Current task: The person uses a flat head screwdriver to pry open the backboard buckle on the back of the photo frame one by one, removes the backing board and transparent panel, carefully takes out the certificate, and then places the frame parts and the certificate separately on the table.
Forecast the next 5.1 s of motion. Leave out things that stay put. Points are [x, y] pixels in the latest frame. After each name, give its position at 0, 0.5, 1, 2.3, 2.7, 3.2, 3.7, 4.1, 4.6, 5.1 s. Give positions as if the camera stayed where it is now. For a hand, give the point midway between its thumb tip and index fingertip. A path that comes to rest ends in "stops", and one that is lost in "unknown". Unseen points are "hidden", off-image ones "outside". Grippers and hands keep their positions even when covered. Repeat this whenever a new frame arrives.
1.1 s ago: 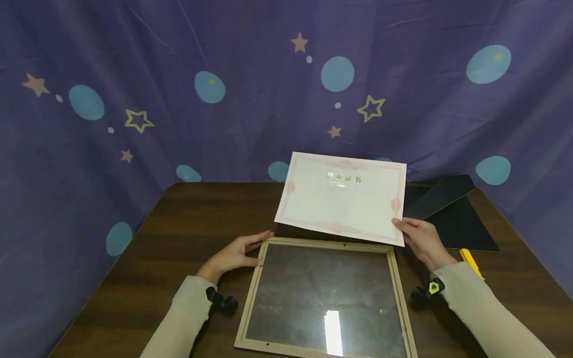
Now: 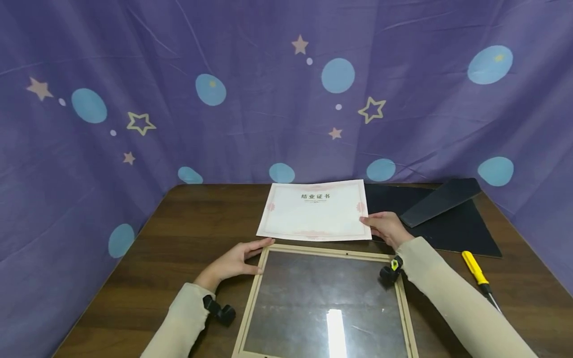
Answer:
right hand: [356, 220] [353, 217] [355, 212] [367, 201] [356, 207] [349, 225] [356, 245] [351, 253] stops

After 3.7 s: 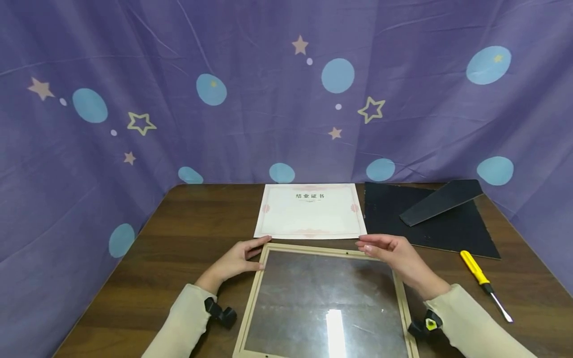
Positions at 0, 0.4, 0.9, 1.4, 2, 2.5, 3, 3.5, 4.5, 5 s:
transparent plastic panel: [325, 303] [325, 303] [325, 303] [327, 304] [329, 307] [331, 313] [330, 312] [331, 312] [325, 299] [324, 299]
wooden photo frame: [325, 303] [325, 303] [326, 304] [327, 304] [329, 307] [332, 314] [331, 313] [331, 313] [326, 300] [325, 300]
right hand: [356, 244] [351, 252] [350, 255] [349, 254] [348, 256] [346, 254] [346, 253] [340, 249] [304, 243] [298, 244]

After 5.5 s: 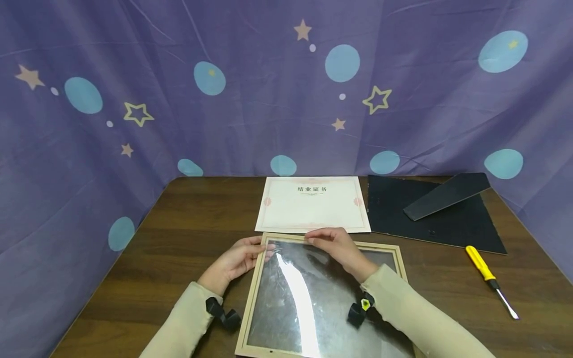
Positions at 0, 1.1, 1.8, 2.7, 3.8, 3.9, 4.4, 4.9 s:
transparent plastic panel: [328, 295] [326, 294] [329, 295] [331, 295] [332, 292] [331, 292] [330, 291] [323, 284]
right hand: [300, 239] [279, 238] [285, 238] [296, 240] [298, 235] [298, 234] [300, 232] [315, 227]

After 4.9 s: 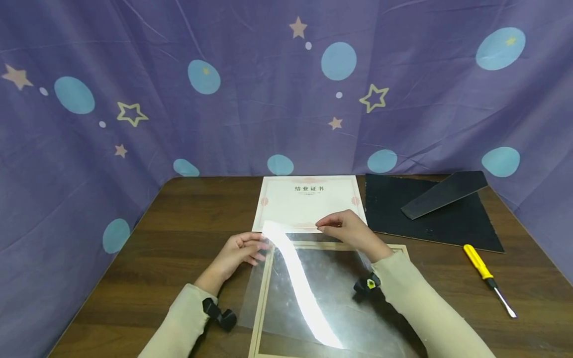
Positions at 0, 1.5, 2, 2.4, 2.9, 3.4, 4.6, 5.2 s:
transparent plastic panel: [321, 284] [311, 284] [304, 263] [285, 235] [245, 215] [217, 215] [193, 219] [192, 219]
left hand: [257, 243] [250, 235] [239, 230] [218, 221] [188, 220] [165, 227] [142, 247] [140, 250]
right hand: [312, 228] [397, 247] stops

